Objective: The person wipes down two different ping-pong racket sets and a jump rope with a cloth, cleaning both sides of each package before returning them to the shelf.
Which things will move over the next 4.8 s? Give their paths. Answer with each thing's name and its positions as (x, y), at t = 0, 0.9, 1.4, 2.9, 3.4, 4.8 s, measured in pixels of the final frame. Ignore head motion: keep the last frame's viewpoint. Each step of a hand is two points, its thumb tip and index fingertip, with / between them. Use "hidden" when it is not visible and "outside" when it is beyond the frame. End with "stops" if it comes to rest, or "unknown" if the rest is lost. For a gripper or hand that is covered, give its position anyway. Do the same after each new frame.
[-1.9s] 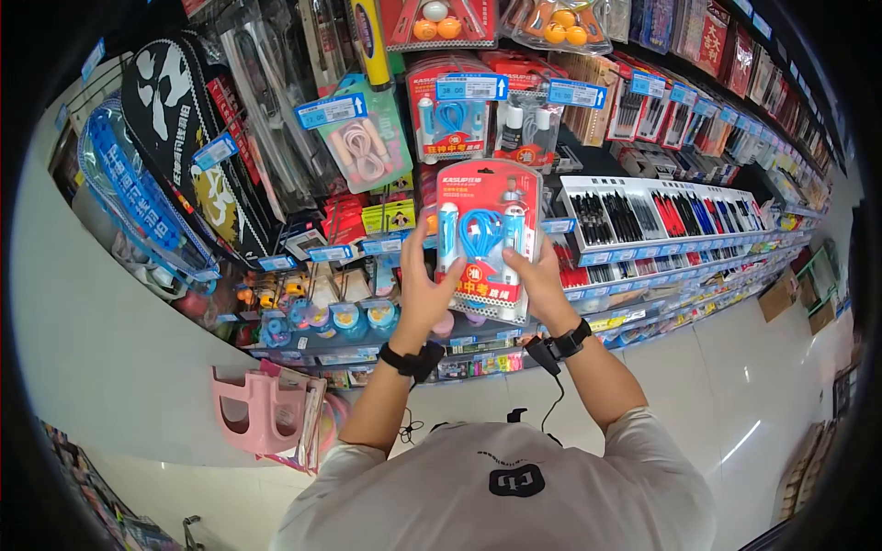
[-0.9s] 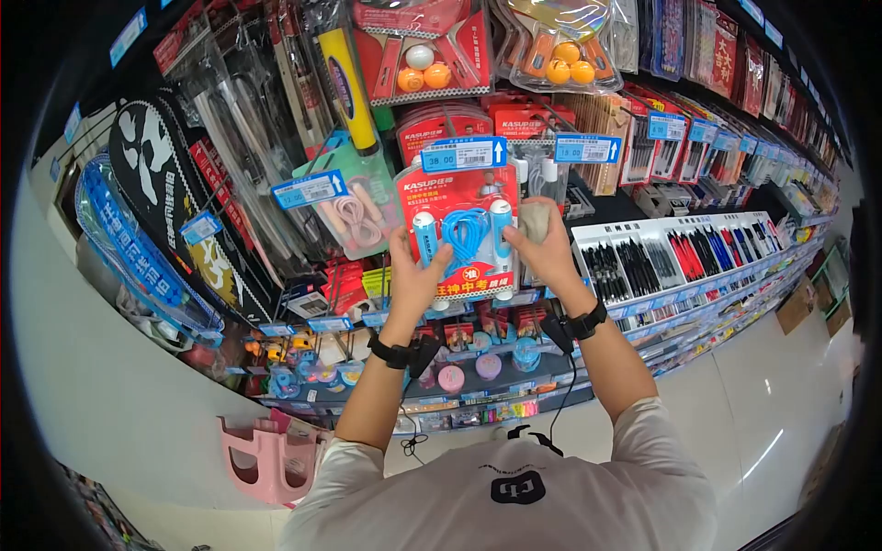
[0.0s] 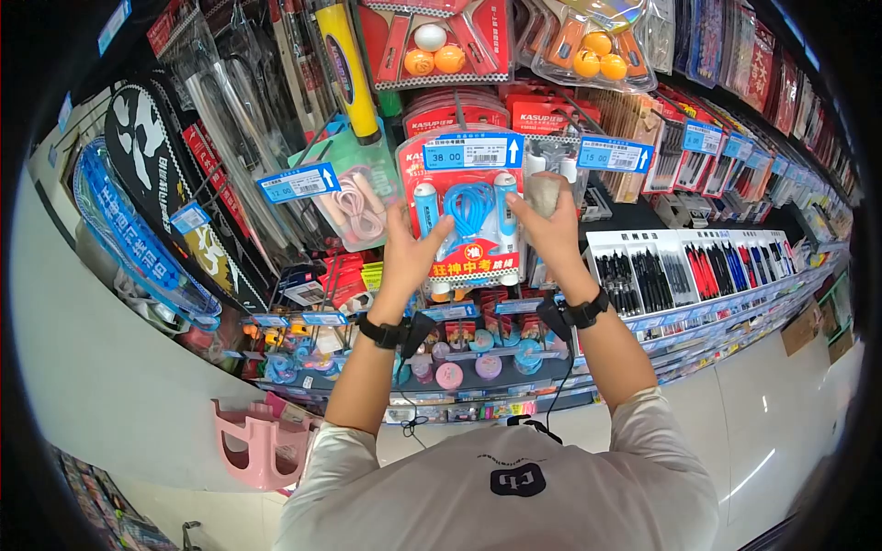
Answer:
blue jump rope in red blister pack: (466, 207) (459, 175) stops
gray jump rope in red-topped bag: (551, 158) (551, 158) (551, 158) (551, 158) (550, 178) (594, 278)
beige cleaning cloth: (543, 194) (531, 271) (534, 358) (638, 320) (590, 212) (643, 321)
left hand: (449, 219)/(415, 198) (489, 277)/(478, 249) (530, 382)/(532, 358) (586, 328)/(585, 323) (542, 205)/(511, 185) (610, 315)/(593, 287)
right hand: (510, 197)/(538, 176) (530, 255)/(536, 243) (537, 367)/(542, 337) (648, 305)/(635, 295) (590, 195)/(590, 186) (650, 304)/(633, 293)

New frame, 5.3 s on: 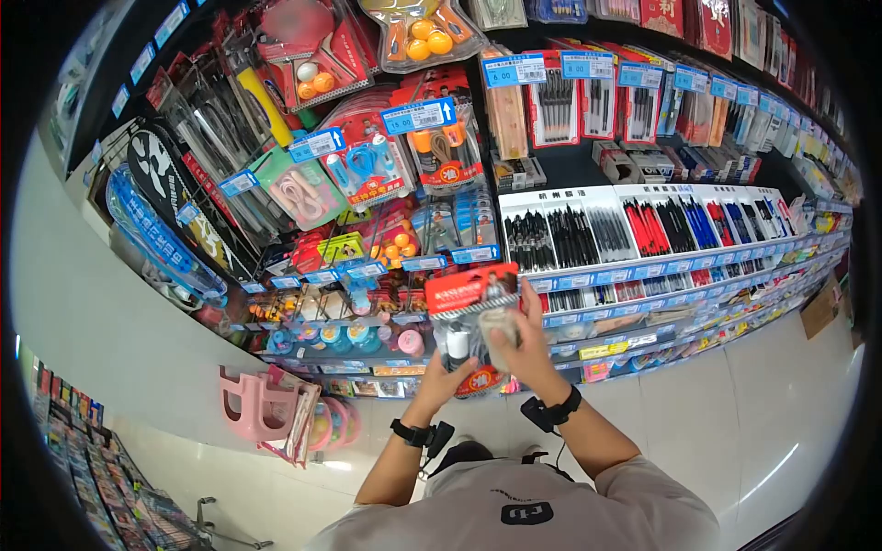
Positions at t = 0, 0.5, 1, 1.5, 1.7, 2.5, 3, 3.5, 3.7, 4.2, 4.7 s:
gray jump rope in red-topped bag: (474, 328) (436, 354) (416, 375) (414, 351) (412, 360) (441, 346) (446, 346) (442, 326) (421, 304) (427, 301) (441, 308)
beige cleaning cloth: (499, 331) (466, 338) (422, 325) (387, 361) (455, 323) (429, 344) (421, 332) (460, 320) (434, 361) (429, 358) (435, 333)
left hand: (474, 358)/(462, 336) (421, 363)/(424, 346) (405, 368)/(412, 351) (394, 359)/(400, 341) (383, 353)/(388, 337) (430, 381)/(427, 351) (434, 378)/(435, 352) (429, 360)/(433, 342) (417, 339)/(422, 326) (402, 323)/(432, 320) (413, 317)/(448, 319)
right hand: (491, 332)/(497, 311) (458, 329)/(464, 314) (413, 341)/(406, 320) (405, 353)/(392, 339) (448, 332)/(444, 315) (434, 348)/(439, 329) (430, 343)/(413, 320) (459, 331)/(455, 306) (449, 365)/(433, 340) (429, 371)/(422, 335) (450, 348)/(426, 317)

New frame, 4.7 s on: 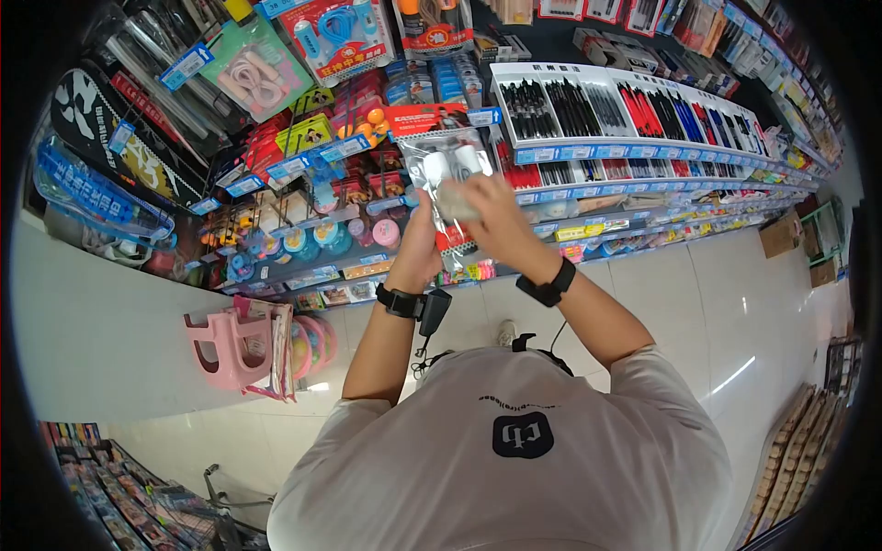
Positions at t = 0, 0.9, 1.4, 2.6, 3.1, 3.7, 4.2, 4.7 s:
gray jump rope in red-topped bag: (445, 178) (412, 167) (432, 170) (409, 174) (406, 171) (383, 157) (442, 138) (466, 164)
beige cleaning cloth: (456, 201) (463, 226) (475, 184) (507, 175) (495, 183) (498, 193) (482, 178) (531, 184)
left hand: (419, 189)/(456, 189) (388, 175)/(427, 172) (397, 182)/(438, 178) (385, 178)/(430, 167) (407, 176)/(427, 160) (407, 173)/(410, 159) (391, 180)/(436, 138) (442, 197)/(444, 177)
right hand: (473, 217)/(447, 182) (483, 227)/(457, 216) (495, 199)/(477, 173) (497, 185)/(505, 162) (494, 202)/(484, 177) (503, 202)/(500, 177) (451, 211)/(485, 146) (510, 195)/(499, 167)

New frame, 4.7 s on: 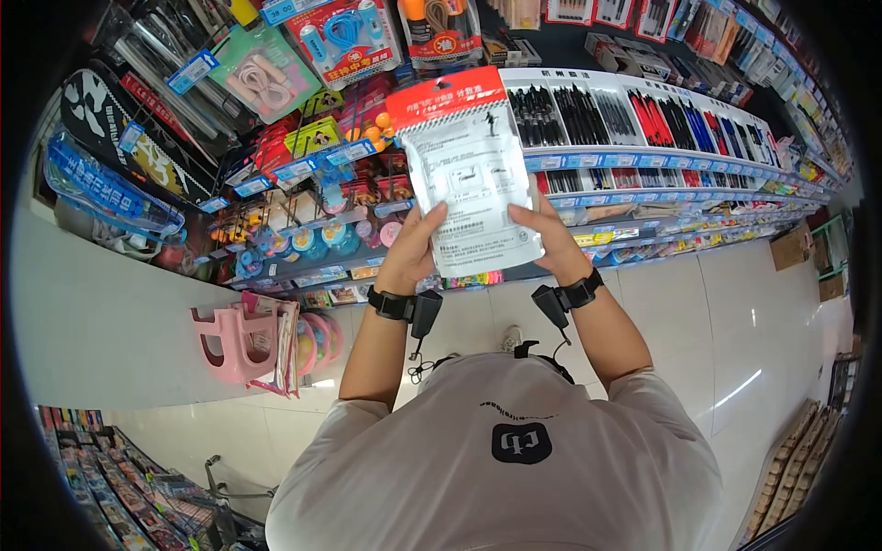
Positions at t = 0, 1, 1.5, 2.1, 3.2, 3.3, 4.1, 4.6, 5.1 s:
gray jump rope in red-topped bag: (467, 172) (491, 219) (475, 217) (472, 187) (442, 235) (466, 242) (479, 229) (471, 214) (456, 208)
beige cleaning cloth: (532, 194) (493, 153) (512, 163) (440, 234) (462, 261) (491, 222) (532, 203) (518, 200) (484, 249)
left hand: (443, 205)/(446, 185) (485, 262)/(473, 210) (476, 259)/(463, 219) (477, 247)/(465, 208) (445, 267)/(441, 243) (462, 277)/(455, 250) (485, 259)/(475, 232) (471, 229)/(485, 212) (440, 225)/(476, 212)
right hand: (509, 205)/(501, 176) (499, 168)/(502, 143) (521, 168)/(521, 147) (461, 235)/(438, 211) (481, 264)/(463, 235) (495, 238)/(484, 206) (531, 222)/(530, 189) (517, 226)/(509, 195) (498, 258)/(477, 239)

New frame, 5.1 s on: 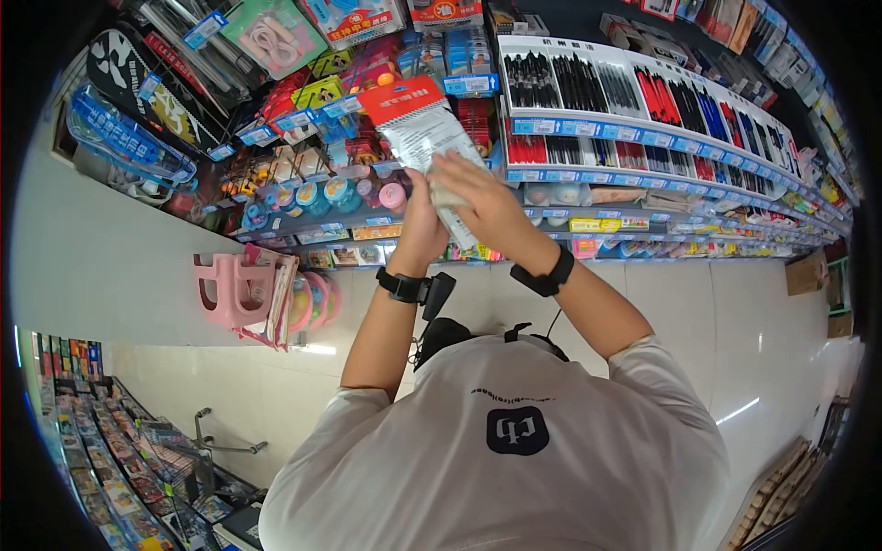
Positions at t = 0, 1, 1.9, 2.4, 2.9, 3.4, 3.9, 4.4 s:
gray jump rope in red-topped bag: (429, 153) (400, 144) (424, 56) (424, 49) (430, 3) (429, 2) (427, 0) outside
beige cleaning cloth: (446, 190) (477, 195) (463, 79) (484, 49) outside outside outside outside
left hand: (409, 167)/(451, 161) (375, 160)/(419, 145) (385, 95)/(371, 68) (397, 74)/(389, 56) (411, 26)/(396, 10) (412, 29)/(396, 8) (409, 24)/(395, 3) (416, 4)/outside
right hand: (462, 201)/(439, 178) (498, 202)/(473, 177) (425, 88)/(449, 58) (458, 47)/(469, 41) outside outside outside outside

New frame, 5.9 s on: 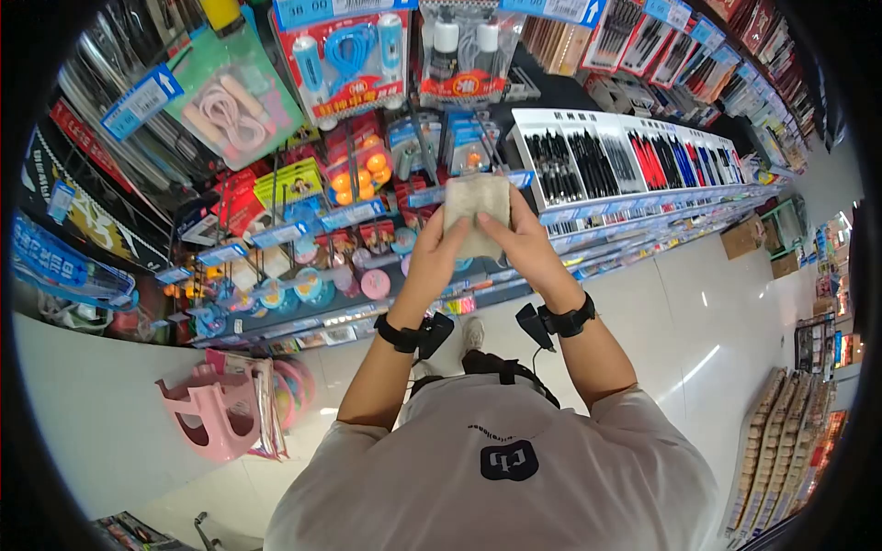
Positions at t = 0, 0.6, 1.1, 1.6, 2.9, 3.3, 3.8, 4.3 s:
beige cleaning cloth: (477, 211) (536, 250) (596, 250) (592, 258) outside hidden hidden hidden
left hand: (467, 221)/(467, 200) (520, 234)/(517, 229) (600, 256)/(594, 235) (584, 261)/(584, 251) unknown
right hand: (491, 206)/(486, 178) (555, 242)/(554, 222) (600, 272)/(609, 251) (605, 277)/(616, 247) unknown

